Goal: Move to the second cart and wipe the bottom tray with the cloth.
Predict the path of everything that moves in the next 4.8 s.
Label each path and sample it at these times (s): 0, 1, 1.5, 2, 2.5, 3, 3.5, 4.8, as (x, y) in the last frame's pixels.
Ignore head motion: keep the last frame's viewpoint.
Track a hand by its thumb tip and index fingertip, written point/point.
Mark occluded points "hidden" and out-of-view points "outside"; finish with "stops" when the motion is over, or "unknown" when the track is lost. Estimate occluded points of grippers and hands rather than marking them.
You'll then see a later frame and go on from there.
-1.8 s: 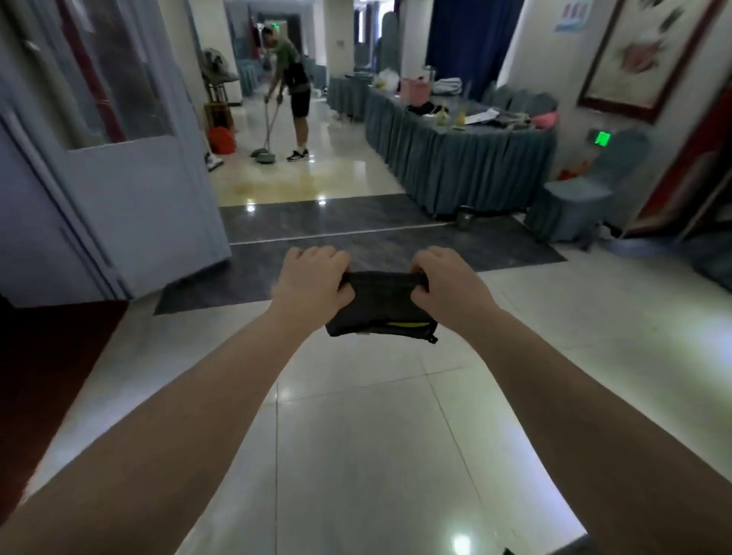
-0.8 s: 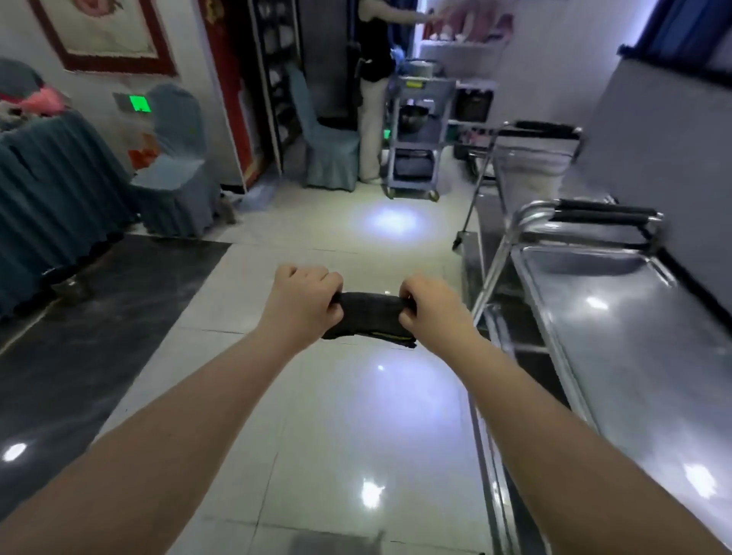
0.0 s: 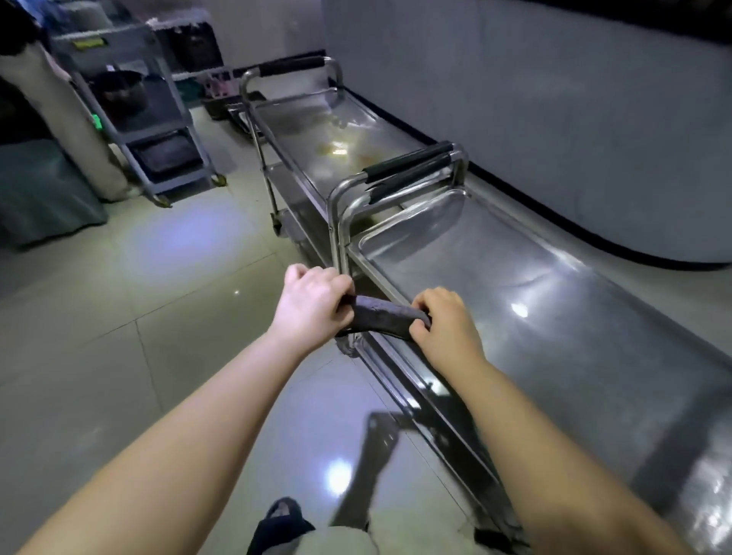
dark folded cloth: (381, 317) (415, 425) (477, 421) (550, 487) (516, 442) (511, 419) (504, 422) (520, 464)
left hand: (338, 310)/(341, 304) (403, 395)/(412, 396) (471, 371)/(476, 364) (479, 378)/(491, 366) (482, 378)/(493, 366) (483, 383)/(496, 369) (486, 385)/(497, 370) (495, 401)/(504, 381)
right hand: (422, 320)/(418, 316) (436, 446)/(441, 440) (467, 394)/(487, 388) (545, 453)/(573, 460) (504, 418)/(526, 410) (500, 397)/(515, 387) (490, 398)/(504, 386) (507, 440)/(528, 432)

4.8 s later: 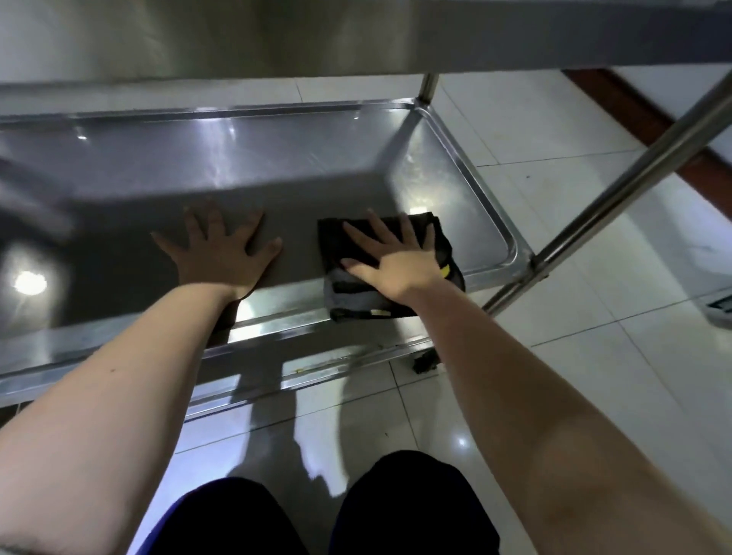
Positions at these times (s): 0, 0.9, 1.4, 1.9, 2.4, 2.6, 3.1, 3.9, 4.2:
dark folded cloth: (388, 266) (450, 250) (327, 274) (217, 287) (329, 234) (242, 229) (321, 251) (203, 287) (31, 302)
left hand: (278, 240)/(257, 208) (155, 268)/(153, 232) (149, 264)/(148, 230) (134, 265)/(138, 229) (155, 258)/(155, 221) (150, 257)/(151, 224) (153, 257)/(154, 221) (234, 272)/(207, 230) (67, 276)/(42, 236)
right hand: (348, 261)/(350, 223) (411, 242)/(422, 212) (278, 277)/(283, 233) (151, 293)/(161, 249) (284, 224)/(304, 195) (186, 225)/(202, 192) (272, 245)/(286, 207) (273, 263)/(280, 228) (249, 276)/(261, 235)

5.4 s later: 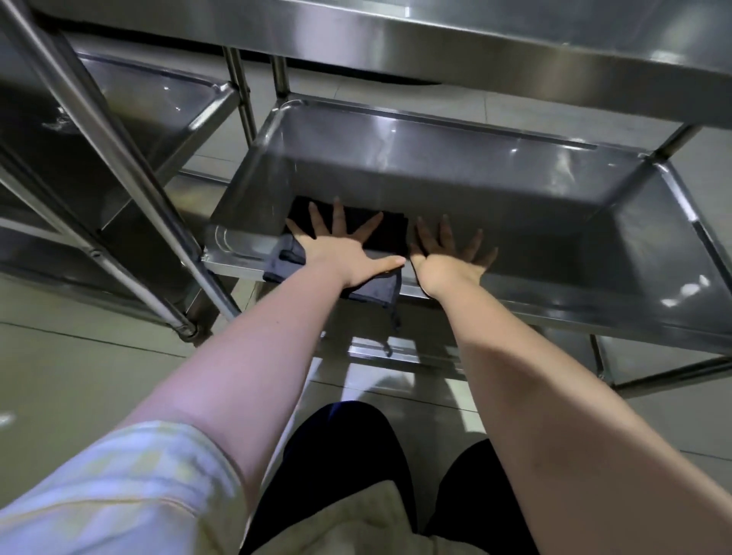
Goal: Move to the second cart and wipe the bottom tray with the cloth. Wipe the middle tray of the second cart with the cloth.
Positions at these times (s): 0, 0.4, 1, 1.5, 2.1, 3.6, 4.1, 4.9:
dark folded cloth: (340, 249) (265, 248) (285, 199) (277, 208) (356, 259) (392, 267) (394, 267) (615, 413)
left hand: (405, 261)/(381, 215) (327, 248)/(306, 209) (342, 198)/(324, 165) (333, 208)/(317, 174) (418, 270)/(398, 226) (451, 275)/(430, 234) (367, 228)/(359, 215) (576, 378)/(568, 374)
right hand: (409, 244)/(419, 222) (406, 246)/(415, 220) (408, 246)/(416, 220) (408, 246)/(417, 221) (416, 254)/(423, 226) (475, 265)/(488, 243) (422, 234)/(430, 220) (676, 411)/(656, 406)

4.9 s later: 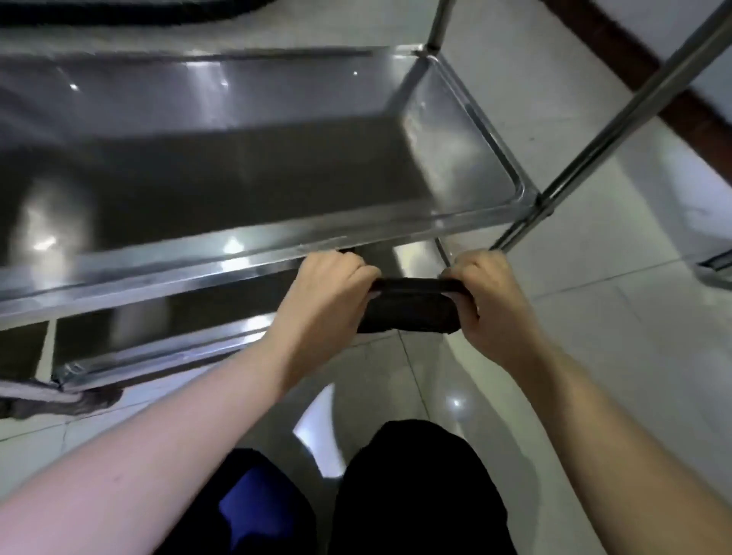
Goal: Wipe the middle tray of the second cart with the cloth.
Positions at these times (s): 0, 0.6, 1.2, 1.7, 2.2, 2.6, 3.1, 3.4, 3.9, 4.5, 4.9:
dark folded cloth: (409, 304) (393, 279) (415, 254) (400, 226) (390, 232) (364, 274) (382, 274) (390, 280) (389, 222) (365, 284) (335, 250)
left hand: (367, 287)/(366, 285) (360, 256)/(356, 241) (337, 268)/(331, 247) (325, 261)/(318, 241) (324, 261)/(318, 241) (321, 264)/(317, 243) (318, 265)/(319, 245) (317, 264)/(317, 244) (318, 265)/(318, 244) (301, 267)/(302, 247) (283, 273)/(280, 252)
right hand: (451, 281)/(442, 282) (407, 254)/(411, 234) (392, 239)/(403, 221) (379, 221)/(380, 204) (368, 229)/(369, 209) (338, 275)/(338, 250) (358, 275)/(358, 250) (372, 283)/(367, 257) (365, 219)/(370, 200) (341, 287)/(338, 263) (310, 248)/(310, 227)

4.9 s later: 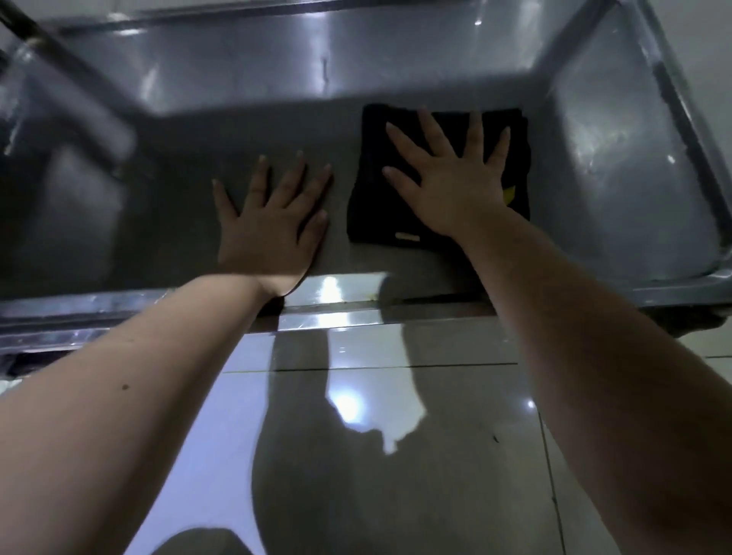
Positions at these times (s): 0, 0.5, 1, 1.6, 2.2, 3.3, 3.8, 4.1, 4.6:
dark folded cloth: (441, 177) (463, 265) (380, 266) (373, 257) (345, 265) (314, 164) (346, 257) (316, 266) (169, 246)
left hand: (323, 211)/(327, 165) (321, 207)/(322, 159) (241, 245)/(253, 199) (241, 242)/(250, 197) (237, 245)/(246, 199) (249, 241)/(244, 208) (251, 240)/(247, 187) (221, 206)/(225, 157) (243, 239)/(234, 188)
right hand: (389, 165)/(397, 118) (411, 268)/(415, 209) (324, 268)/(330, 209) (315, 255)/(327, 199) (290, 255)/(298, 199) (258, 160)/(266, 119) (293, 255)/(303, 200) (373, 235)/(387, 186) (376, 263)/(391, 208)

